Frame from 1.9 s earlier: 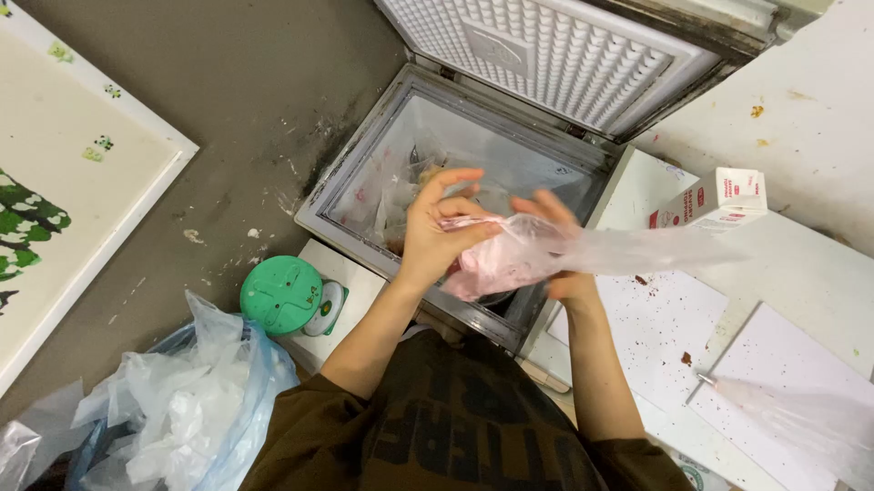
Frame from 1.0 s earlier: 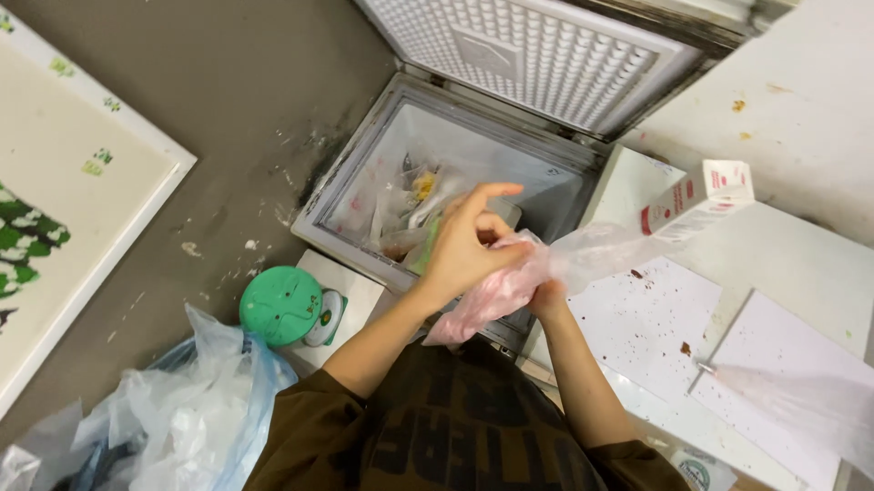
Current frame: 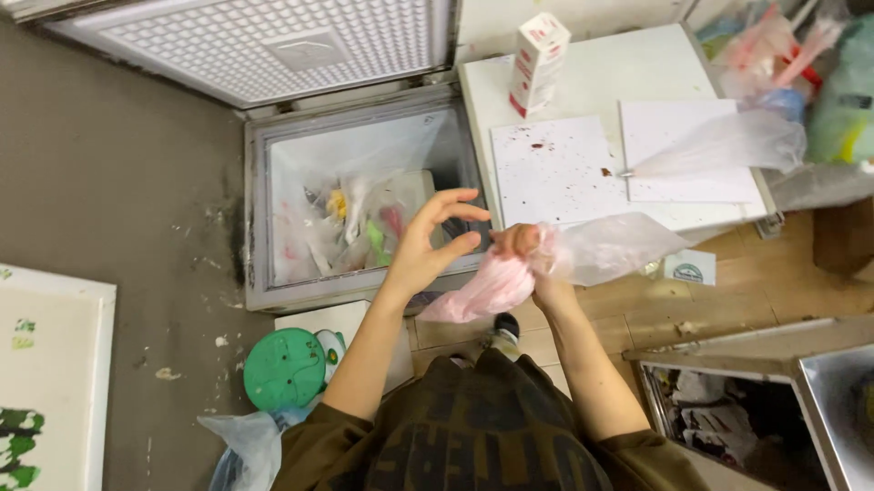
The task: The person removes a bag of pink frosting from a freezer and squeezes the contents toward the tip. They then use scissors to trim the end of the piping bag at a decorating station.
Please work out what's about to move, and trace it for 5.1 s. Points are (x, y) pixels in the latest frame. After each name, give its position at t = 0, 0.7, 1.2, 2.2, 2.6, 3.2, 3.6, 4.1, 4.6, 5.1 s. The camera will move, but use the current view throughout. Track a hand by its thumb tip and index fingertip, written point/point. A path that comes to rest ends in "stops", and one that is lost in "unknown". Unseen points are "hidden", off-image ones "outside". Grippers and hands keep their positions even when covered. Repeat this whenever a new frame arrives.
piping bag of pink frosting: (500, 282) (737, 237) outside outside outside outside outside outside outside outside
left hand: (482, 240)/(475, 189) (716, 272)/(722, 197) (830, 206)/(838, 185) (835, 322)/outside (871, 313)/outside outside outside (853, 294)/(864, 253) (779, 242)/(782, 227) (823, 332)/(848, 293)
right hand: (525, 237)/(520, 250) (835, 201)/(790, 243) outside outside outside outside outside outside outside outside

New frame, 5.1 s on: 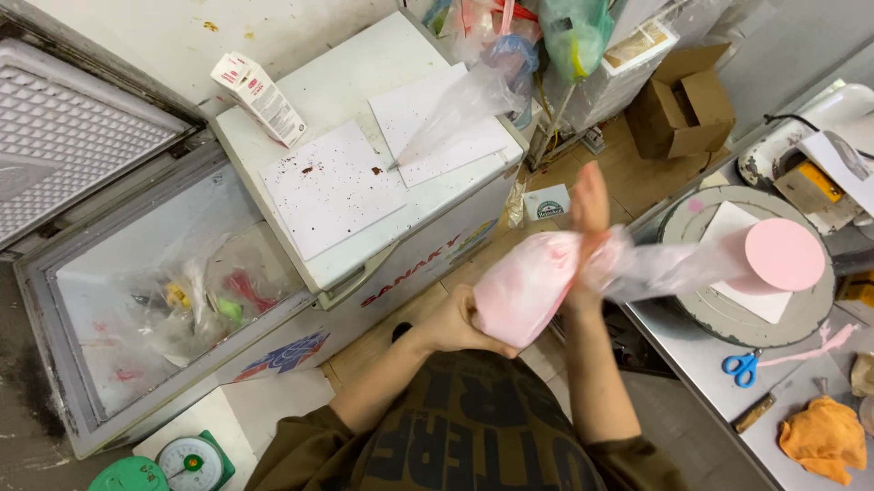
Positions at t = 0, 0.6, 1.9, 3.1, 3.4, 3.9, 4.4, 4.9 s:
piping bag of pink frosting: (530, 284) (516, 283) (486, 287) (534, 284) (527, 295) (496, 261) (524, 291) (488, 271)
left hand: (507, 357)/(521, 307) (510, 351)/(522, 299) (507, 333)/(499, 267) (528, 338)/(544, 275) (533, 353)/(539, 281) (513, 314)/(510, 258) (498, 360)/(521, 284) (510, 311)/(496, 256)
right hand: (611, 231)/(572, 180) (581, 239)/(532, 199) (532, 275)/(508, 223) (577, 281)/(564, 222) (593, 284)/(566, 219) (571, 255)/(550, 191) (580, 246)/(555, 189) (535, 249)/(493, 207)

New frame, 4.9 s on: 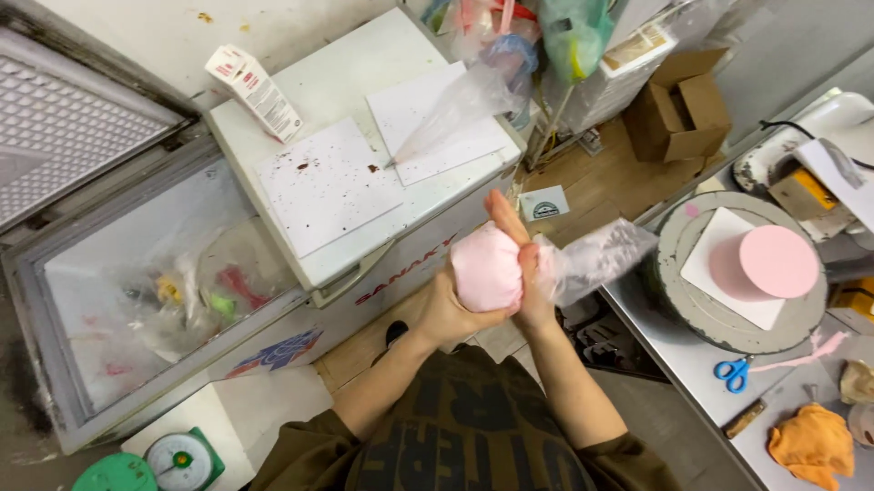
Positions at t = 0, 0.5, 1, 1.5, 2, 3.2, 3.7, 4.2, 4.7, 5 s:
piping bag of pink frosting: (489, 269) (497, 270) (507, 251) (516, 240) (514, 237) (486, 260) (527, 265) (492, 248) (518, 256) (521, 260)
left hand: (510, 310)/(497, 254) (513, 321)/(506, 255) (522, 316)/(520, 248) (520, 300)/(522, 225) (518, 300)/(523, 227) (494, 307)/(500, 252) (485, 317)/(495, 283) (499, 292)/(489, 220) (529, 339)/(524, 229) (534, 315)/(510, 216)
right hand: (536, 248)/(494, 205) (535, 256)/(495, 215) (536, 262)/(543, 202) (554, 253)/(543, 199) (557, 262)/(534, 212) (543, 249)/(514, 209) (573, 247)/(530, 223) (550, 278)/(518, 246) (563, 256)/(541, 211) (572, 247)/(545, 197)

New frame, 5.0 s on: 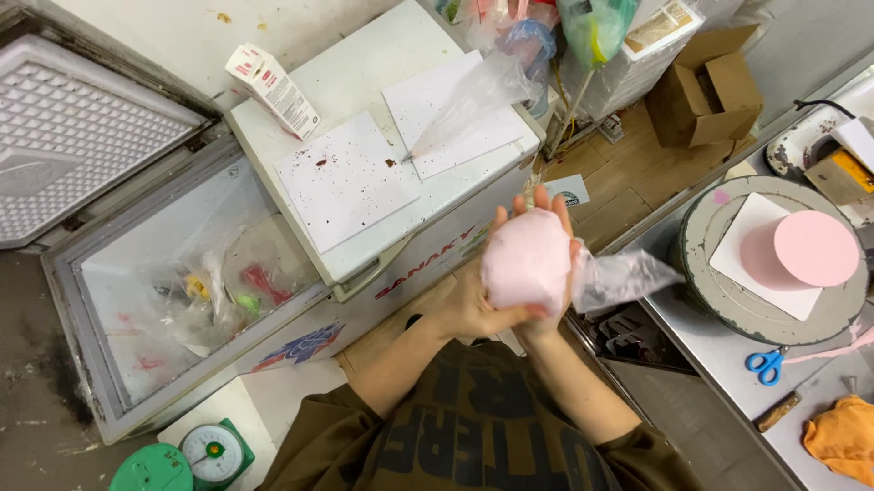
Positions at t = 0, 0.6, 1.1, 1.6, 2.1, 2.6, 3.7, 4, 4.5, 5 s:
piping bag of pink frosting: (527, 262) (525, 251) (512, 248) (543, 264) (505, 258) (512, 239) (606, 250) (577, 252) (522, 257) (542, 261)
left hand: (541, 318)/(515, 217) (531, 313)/(535, 248) (524, 294)/(522, 239) (450, 272)/(453, 230) (509, 296)/(489, 219) (517, 271)/(493, 211) (482, 254)/(477, 245) (482, 242)/(476, 237) (535, 313)/(536, 245) (549, 323)/(549, 264)
right hand: (580, 247)/(552, 197) (569, 237)/(542, 193) (572, 220)/(538, 184) (633, 196)/(604, 236) (542, 208)/(542, 254) (524, 226)/(527, 214) (764, 238)/(691, 266) (730, 257)/(661, 278) (571, 246)/(547, 198) (587, 248)/(571, 190)

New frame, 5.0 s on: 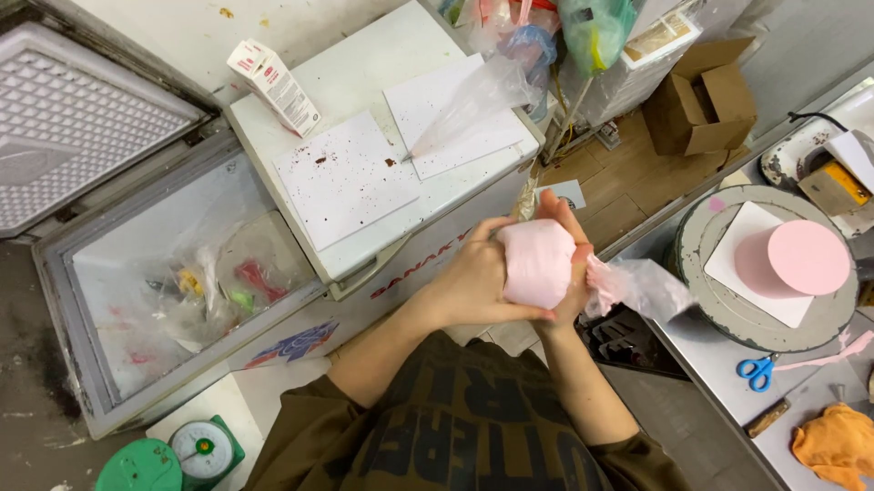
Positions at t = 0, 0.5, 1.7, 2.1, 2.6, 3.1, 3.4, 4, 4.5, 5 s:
piping bag of pink frosting: (538, 263) (544, 254) (656, 356) (603, 301) (580, 317) (593, 317) (599, 303) (619, 349) (575, 305) (558, 291)
left hand: (545, 325)/(544, 266) (552, 321)/(559, 246) (601, 393)/(640, 360) (577, 349)/(605, 318) (564, 367)/(601, 279) (564, 362)/(582, 324) (571, 349)/(603, 292) (544, 297)/(578, 255) (559, 335)/(579, 268) (547, 270)/(553, 258)
right hand: (583, 251)/(567, 194) (593, 255)/(574, 193) (767, 354)/(774, 285) (651, 326)/(645, 268) (636, 322)/(619, 268) (663, 325)/(656, 274) (639, 328)/(639, 280) (762, 369)/(689, 372) (659, 283)/(610, 314) (526, 285)/(534, 267)

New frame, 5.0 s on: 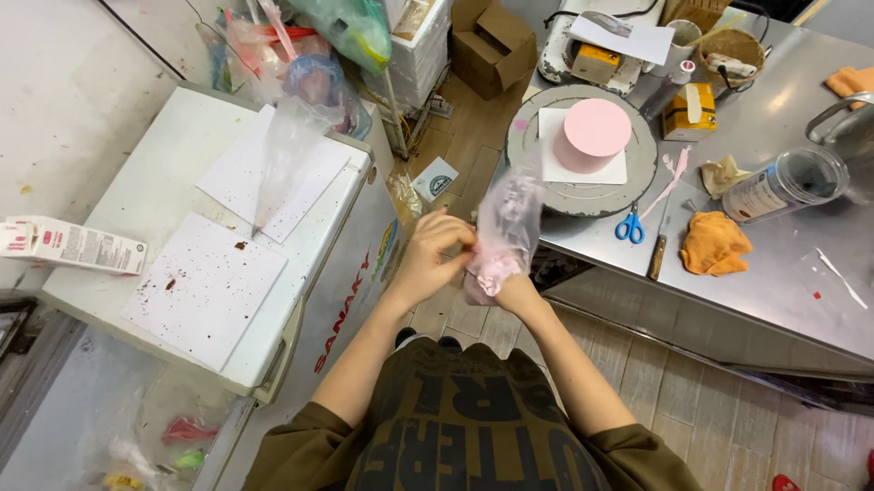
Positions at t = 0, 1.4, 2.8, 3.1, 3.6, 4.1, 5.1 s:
piping bag of pink frosting: (494, 266) (473, 236) (409, 266) (408, 283) (417, 326) outside outside
left hand: (474, 255)/(474, 242) (463, 243)/(462, 223) (445, 279)/(416, 242) (446, 294)/(422, 248) (420, 336)/(396, 285) outside/(252, 467) outside
right hand: (467, 274)/(466, 254) (486, 250)/(492, 223) (459, 249)/(456, 238) (423, 246)/(430, 240) (381, 359)/(361, 303) outside outside

